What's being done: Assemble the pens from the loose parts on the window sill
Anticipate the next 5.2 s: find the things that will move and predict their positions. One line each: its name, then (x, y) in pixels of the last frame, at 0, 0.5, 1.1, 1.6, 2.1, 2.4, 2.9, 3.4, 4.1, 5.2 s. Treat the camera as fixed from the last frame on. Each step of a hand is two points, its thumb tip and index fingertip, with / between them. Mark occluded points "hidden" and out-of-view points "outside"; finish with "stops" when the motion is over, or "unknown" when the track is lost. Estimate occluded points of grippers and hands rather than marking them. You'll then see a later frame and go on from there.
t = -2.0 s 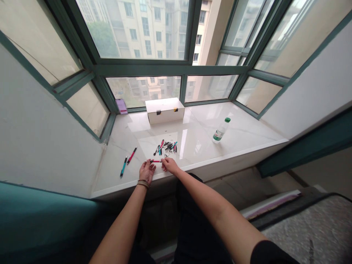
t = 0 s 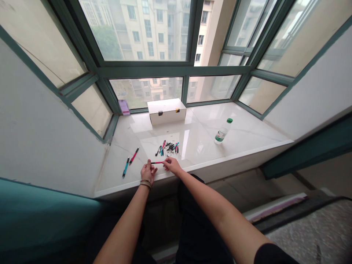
red pen barrel: (160, 163) (161, 162) (160, 162) (160, 163) (162, 163) (163, 161) (173, 151) (170, 152) (166, 154) (168, 156)
right hand: (162, 162)/(164, 163) (163, 161)/(165, 162) (164, 161)/(166, 161) (164, 161)/(165, 161) (165, 159)/(165, 162) (165, 160)/(167, 160) (174, 151)/(175, 150) unknown

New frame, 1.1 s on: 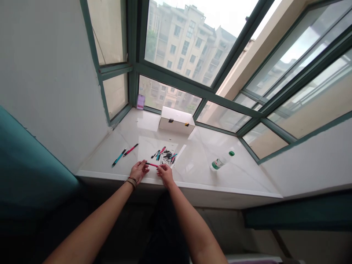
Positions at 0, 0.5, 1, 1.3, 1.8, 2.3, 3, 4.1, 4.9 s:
red pen barrel: (154, 166) (154, 166) (155, 167) (157, 166) (170, 160) (167, 160) (162, 160) (163, 163) (163, 160)
black pen grip section: (146, 164) (147, 164) (148, 165) (148, 164) (145, 163) (146, 163) (147, 163) (149, 163) (158, 168)
left hand: (146, 161)/(146, 162) (146, 159)/(144, 164) (148, 160)/(147, 164) (146, 160)/(145, 163) (143, 160)/(144, 162) (143, 159)/(144, 162) (145, 160)/(145, 162) (146, 161)/(147, 162) (157, 169)/(158, 168)
right hand: (159, 167)/(160, 167) (159, 166)/(159, 167) (160, 165)/(158, 168) (160, 166)/(161, 166) (172, 160)/(172, 160) unknown

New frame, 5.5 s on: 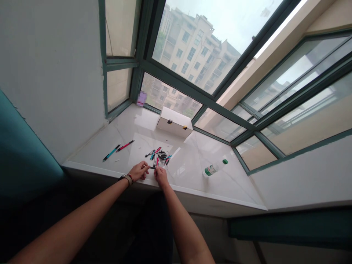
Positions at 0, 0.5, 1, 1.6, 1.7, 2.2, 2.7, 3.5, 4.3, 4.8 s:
left hand: (151, 166)/(149, 170) (150, 165)/(147, 171) (151, 166)/(150, 170) (152, 166)/(150, 172) (152, 166)/(150, 172) (151, 163)/(149, 171) (151, 165)/(150, 172) (151, 165)/(149, 172) (152, 168)/(151, 168) (154, 161)/(152, 163)
right hand: (157, 166)/(155, 173) (157, 166)/(155, 173) (157, 166)/(156, 174) (157, 163)/(155, 174) (157, 163)/(155, 175) (154, 167)/(153, 170) (153, 169)/(153, 168) (154, 169)/(154, 168) (173, 169)/(174, 166) (173, 171)/(175, 166)

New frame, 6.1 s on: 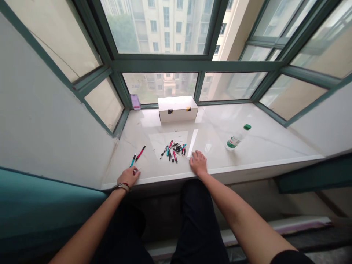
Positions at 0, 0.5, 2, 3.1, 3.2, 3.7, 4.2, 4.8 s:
red pen with black grip: (140, 153) (140, 153) (141, 155) (166, 164) (170, 167) (173, 164) stops
left hand: (140, 171)/(137, 171) (154, 163)/(152, 164) (140, 163)/(138, 162) (164, 168)/(157, 161) (164, 173)/(164, 165) (168, 166)/(168, 167) (167, 164)/(166, 165) (165, 163)/(163, 169)
right hand: (192, 158)/(193, 153) (192, 158)/(193, 153) (192, 158)/(193, 153) (175, 162)/(175, 170) (176, 162)/(178, 170) (179, 157)/(180, 165) (180, 158)/(181, 164) (179, 161)/(180, 165)

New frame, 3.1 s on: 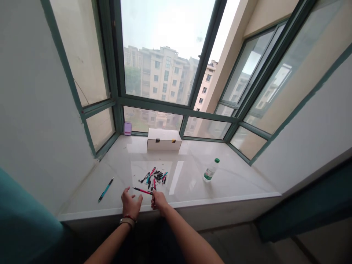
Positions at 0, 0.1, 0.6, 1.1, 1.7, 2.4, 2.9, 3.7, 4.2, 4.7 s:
red pen with black grip: (144, 191) (147, 196) (151, 193) (150, 192) (150, 193) (148, 191) (148, 191) (139, 187) (139, 188) (152, 193)
left hand: (141, 196)/(135, 188) (140, 201)/(142, 192) (146, 193)/(146, 196) (145, 192)/(144, 194) (143, 190)/(140, 198) (139, 189)/(137, 197) (141, 191)/(141, 190) (137, 188)/(138, 191) (137, 188)/(137, 190) (144, 195)/(145, 193)
right hand: (153, 189)/(152, 199) (155, 190)/(155, 200) (158, 185)/(159, 194) (160, 186)/(159, 193) (158, 189)/(158, 195) (158, 189)/(158, 196) (158, 190)/(158, 196) (156, 190)/(158, 194) (163, 182)/(162, 190) (161, 186)/(160, 194)

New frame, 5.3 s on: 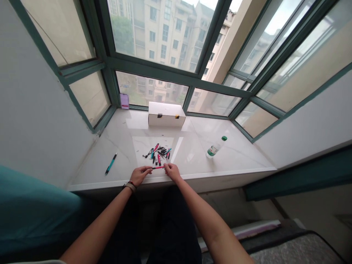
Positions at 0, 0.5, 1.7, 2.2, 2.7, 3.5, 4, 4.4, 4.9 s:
left hand: (152, 170)/(153, 168) (151, 169)/(151, 174) (151, 167)/(148, 175) (153, 166)/(153, 168) (154, 165)/(148, 173) (152, 166)/(151, 175) (154, 165)/(152, 167) (154, 167)/(153, 168) (152, 166)/(151, 171)

